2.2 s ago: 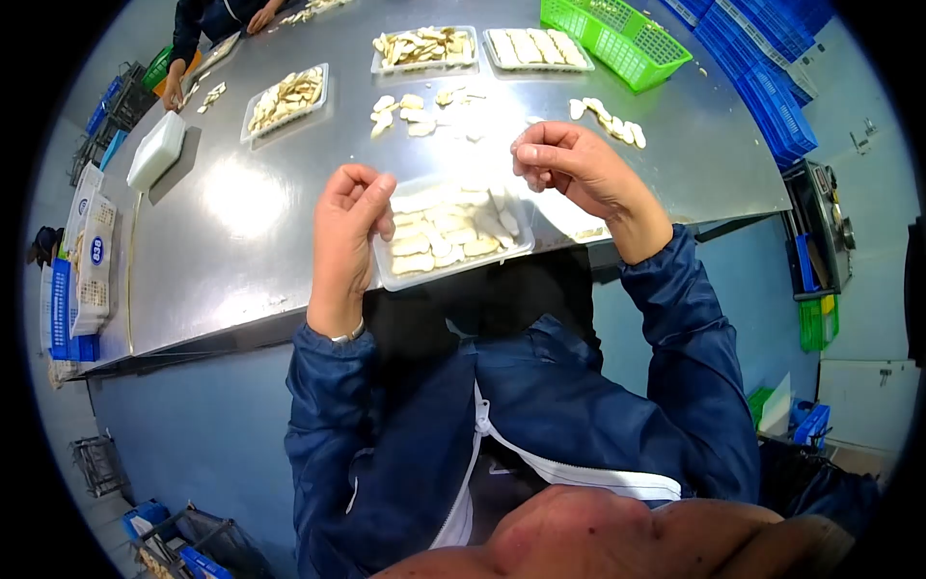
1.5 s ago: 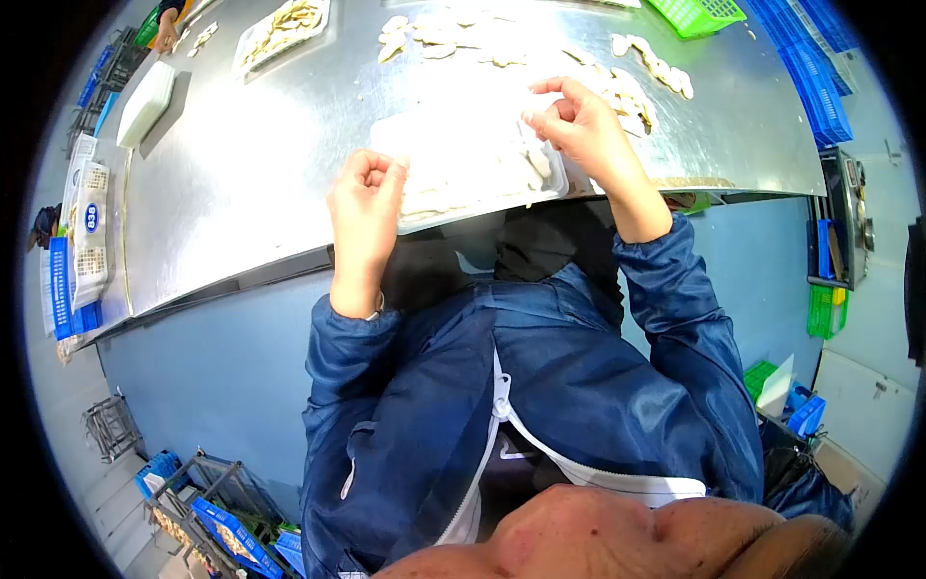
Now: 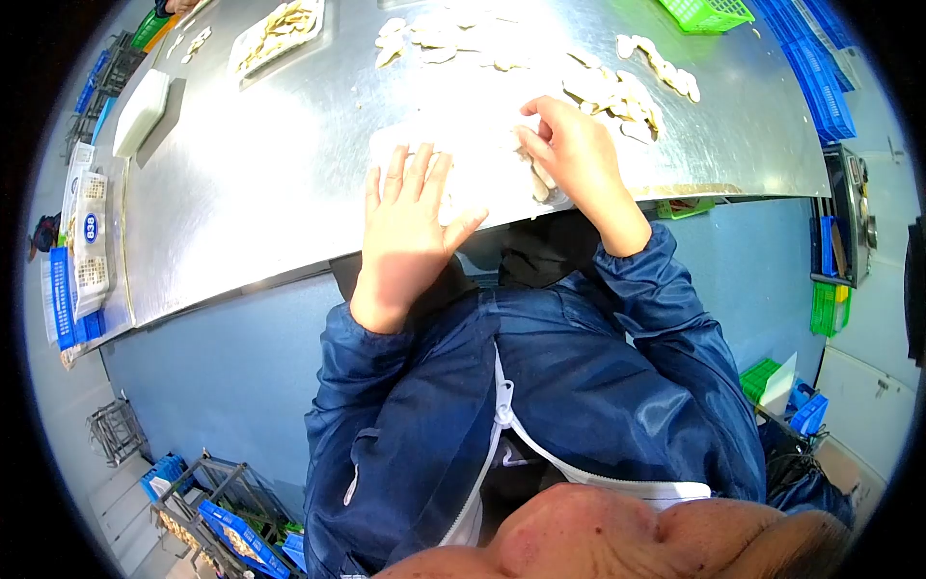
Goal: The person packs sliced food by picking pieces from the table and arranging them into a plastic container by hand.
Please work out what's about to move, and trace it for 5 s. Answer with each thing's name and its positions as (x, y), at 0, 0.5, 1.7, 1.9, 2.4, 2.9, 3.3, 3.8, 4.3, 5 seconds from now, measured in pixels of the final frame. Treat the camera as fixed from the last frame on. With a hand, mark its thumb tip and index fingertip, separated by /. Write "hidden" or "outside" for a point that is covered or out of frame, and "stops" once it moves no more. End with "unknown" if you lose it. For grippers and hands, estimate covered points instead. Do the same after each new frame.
left hand: (477, 211)/(443, 154) (487, 217)/(452, 150) (498, 216)/(462, 145) (499, 215)/(462, 144) (439, 185)/(403, 131) (406, 260)/(437, 226) (544, 379)/(625, 365) (589, 424)/(726, 420) (608, 459)/(817, 497) unknown
right hand: (526, 129)/(531, 112) (525, 177)/(529, 148) (527, 154)/(544, 156) (529, 156)/(548, 156) (527, 158)/(538, 122) (574, 137)/(592, 110) (581, 144)/(600, 117) stops

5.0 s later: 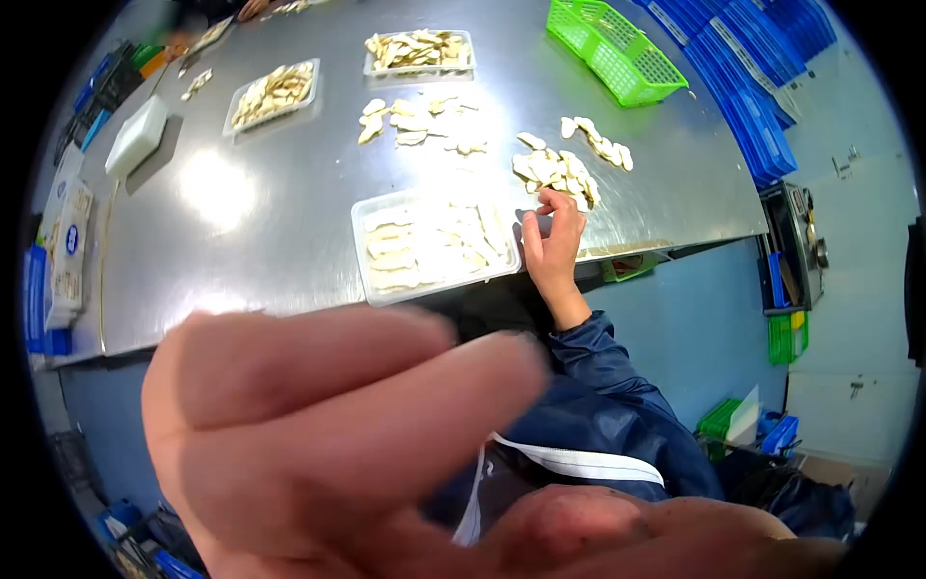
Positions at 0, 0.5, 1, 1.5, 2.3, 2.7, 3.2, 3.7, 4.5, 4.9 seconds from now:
left hand: (496, 458)/(581, 411) (471, 432)/(484, 260) unknown

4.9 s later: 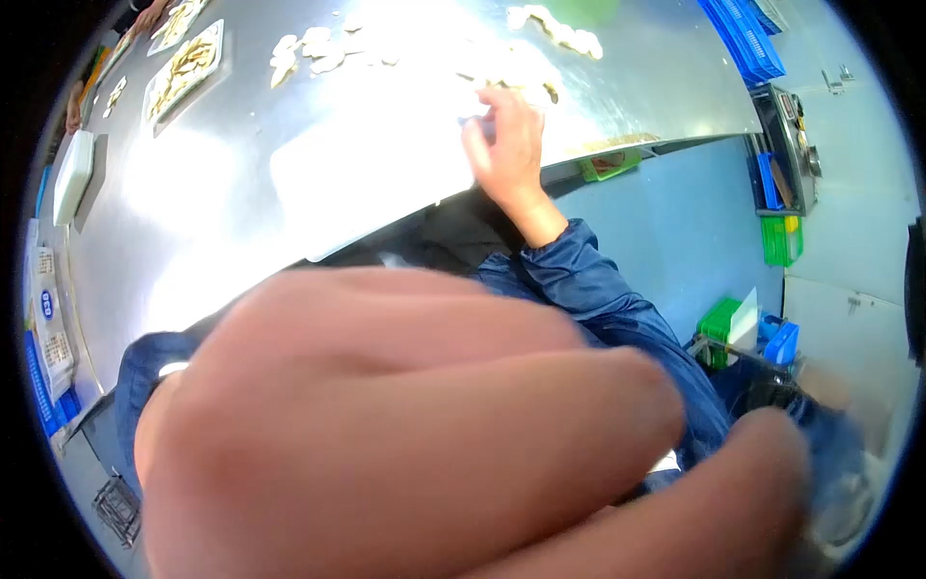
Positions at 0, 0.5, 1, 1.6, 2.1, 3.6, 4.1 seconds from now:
left hand: (529, 399)/(454, 367) (512, 460)/(428, 424) (424, 560)/(323, 482) (472, 534)/(345, 480) (495, 507)/(377, 464) (473, 468)/(396, 440) (356, 333)/(334, 328)

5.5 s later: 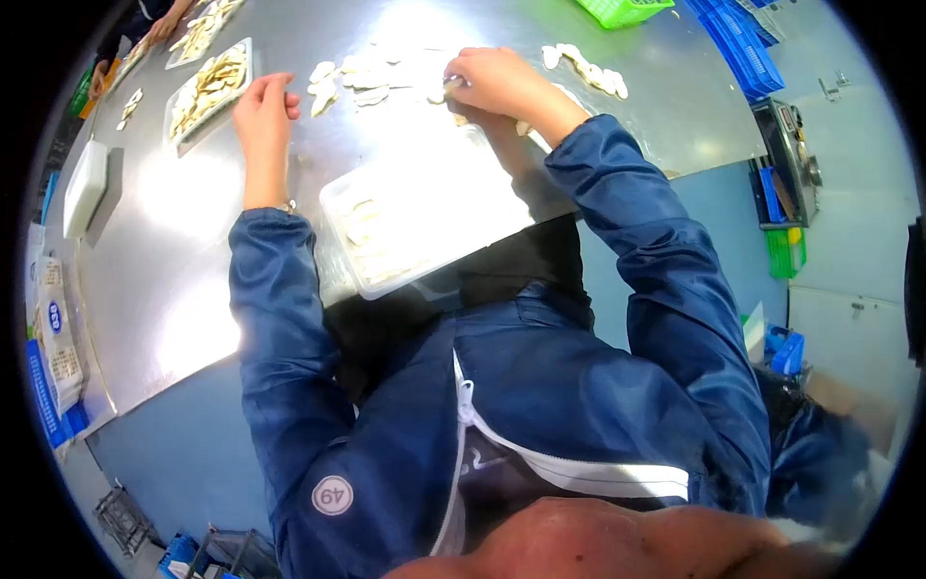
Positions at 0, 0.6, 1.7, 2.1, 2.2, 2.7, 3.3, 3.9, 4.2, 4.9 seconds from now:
pale food slice: (437, 93) (430, 91) (403, 122) (343, 194) (344, 196) hidden hidden hidden hidden hidden
long pale food slice: hidden hidden hidden (403, 96) (403, 96) (415, 94) (426, 92) (348, 191) (340, 198) (354, 208)
left hand: (281, 78)/(291, 77) (286, 87)/(295, 85) (289, 85)/(295, 85) (283, 88)/(291, 101) (284, 88)/(292, 100) (287, 87)/(294, 93) (288, 87)/(296, 85) (285, 87)/(291, 99) stops
right hand: (455, 90)/(454, 77) (463, 86)/(467, 77) (397, 126)/(395, 114) (365, 192)/(361, 179) (364, 193)/(363, 181) (391, 107)/(393, 96) (446, 92)/(451, 84) (387, 189)/(383, 183) (379, 209)/(369, 198) (380, 214)/(381, 205)

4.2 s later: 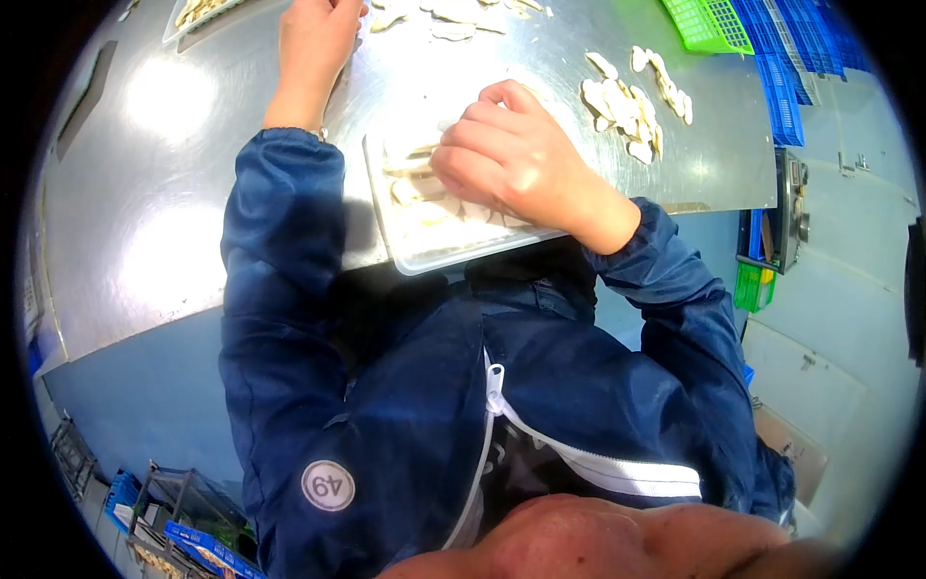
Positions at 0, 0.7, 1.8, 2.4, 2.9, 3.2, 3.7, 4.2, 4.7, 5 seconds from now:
rounded pale food slice: hidden hidden (524, 54) (479, 140) hidden hidden hidden hidden hidden hidden
thin pale food slice: (489, 26) (489, 26) (489, 26) (489, 26) (481, 18) (490, 25) (536, 130) (533, 127) hidden hidden
oval pale food slice: (453, 32) (453, 32) (453, 32) (453, 32) (453, 32) (453, 32) (453, 32) (453, 32) (445, 26) (499, 30)
right hand: (453, 173)/(452, 159) (446, 177)/(455, 169) (540, 66)/(538, 57) (495, 142)/(505, 138) (474, 16)/(483, 15) (482, 11)/(490, 14) (562, 130)/(555, 123) (552, 101)/(550, 93) (465, 31)/(469, 27) (514, 42)/(518, 37)

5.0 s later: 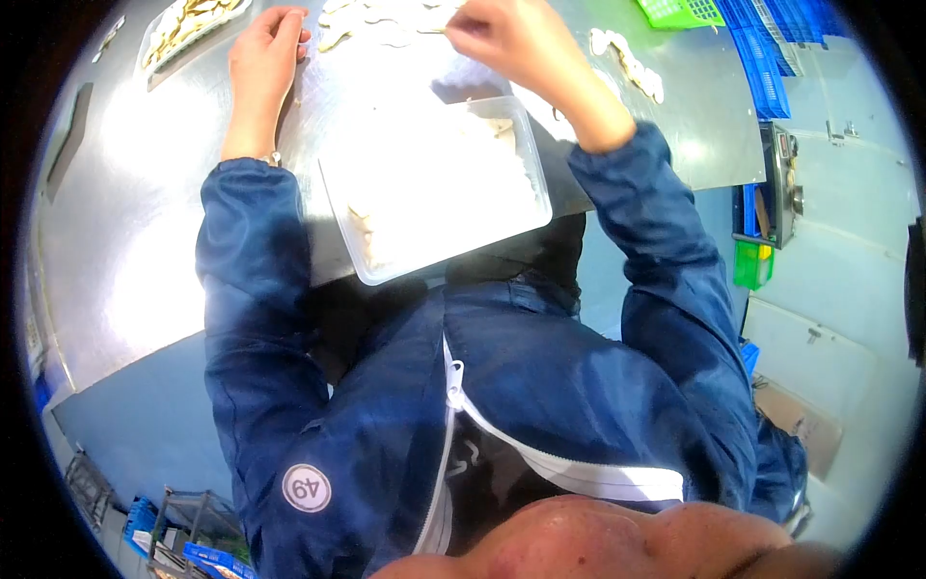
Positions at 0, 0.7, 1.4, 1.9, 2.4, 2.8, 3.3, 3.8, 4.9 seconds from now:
oval pale food slice: (438, 32) (499, 137) hidden hidden hidden hidden hidden hidden hidden
small pale food slice: hidden hidden (444, 32) (441, 154) hidden hidden hidden hidden hidden
pale food slice: hidden hidden hidden hidden hidden (397, 36) (418, 101) (390, 217) hidden
right hand: (455, 41)/(461, 36) (515, 135)/(522, 129) (454, 37)/(458, 47) (458, 159)/(448, 144) (432, 60)/(439, 56) (400, 24)/(412, 17) (416, 98)/(420, 91) (405, 211)/(412, 206) (412, 47)/(414, 28)

